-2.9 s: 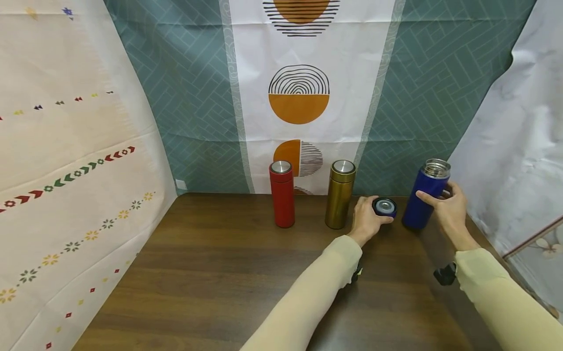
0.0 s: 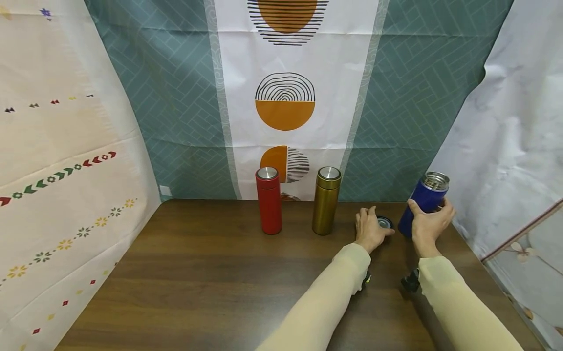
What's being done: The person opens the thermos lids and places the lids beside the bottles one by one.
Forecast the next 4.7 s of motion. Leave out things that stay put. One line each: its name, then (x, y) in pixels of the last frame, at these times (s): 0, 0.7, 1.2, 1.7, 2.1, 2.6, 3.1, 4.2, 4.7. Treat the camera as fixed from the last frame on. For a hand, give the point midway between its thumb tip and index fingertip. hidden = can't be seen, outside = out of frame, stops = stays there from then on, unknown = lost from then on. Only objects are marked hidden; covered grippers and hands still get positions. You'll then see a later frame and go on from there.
left hand: (382, 218) (385, 207) (386, 208) (371, 208) (336, 204) (287, 201) (261, 200) (252, 198) (256, 196)
right hand: (424, 198) (430, 193) (430, 191) (408, 187) (382, 190) (344, 192) (328, 193) (296, 185) (289, 182)

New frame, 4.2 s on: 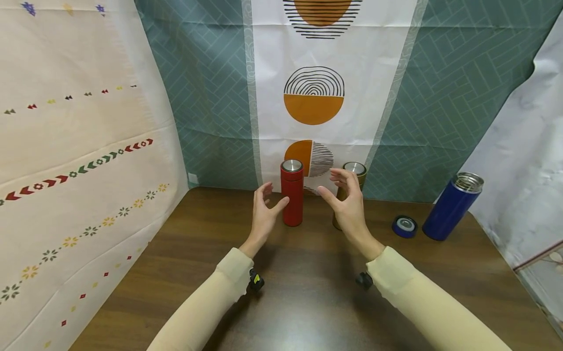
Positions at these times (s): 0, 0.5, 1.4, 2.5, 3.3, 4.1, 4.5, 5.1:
red thermos bottle: (292, 200) (292, 200) (292, 199) (293, 199) (306, 204) (326, 222) stops
red thermos lid: (292, 169) (292, 169) (292, 169) (292, 169) (306, 171) (331, 189) stops
left hand: (277, 190) (280, 188) (288, 186) (290, 188) (306, 193) (326, 211) (325, 213) (328, 216)
right hand: (322, 179) (315, 175) (306, 170) (305, 171) (312, 169) (325, 183) (323, 185) (321, 192)

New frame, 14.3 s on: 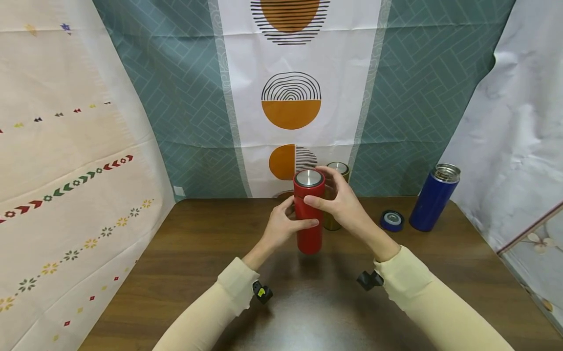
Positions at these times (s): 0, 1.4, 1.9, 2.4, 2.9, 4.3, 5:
red thermos bottle: (309, 220) (309, 219) (310, 219) (311, 219) (311, 219) (287, 203) (262, 195)
left hand: (310, 208) (311, 207) (312, 207) (312, 207) (313, 208) (284, 191) (259, 185)
right hand: (309, 182) (311, 180) (310, 181) (310, 180) (310, 182) (312, 185) (298, 191)

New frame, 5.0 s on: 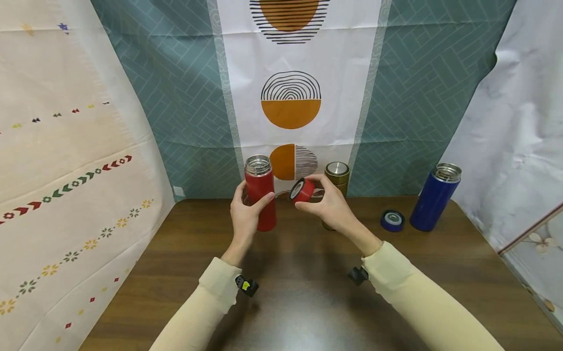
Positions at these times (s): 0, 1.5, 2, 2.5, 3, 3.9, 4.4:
red thermos bottle: (262, 195) (218, 192) (216, 197) stops
red thermos lid: (302, 190) (259, 205) (251, 215) (248, 221) stops
left hand: (259, 185) (214, 186) (212, 191) (212, 194) (208, 189) (222, 178) (250, 179)
right hand: (298, 191) (255, 206) (249, 216) (246, 223) (247, 209) (264, 190) (289, 188)

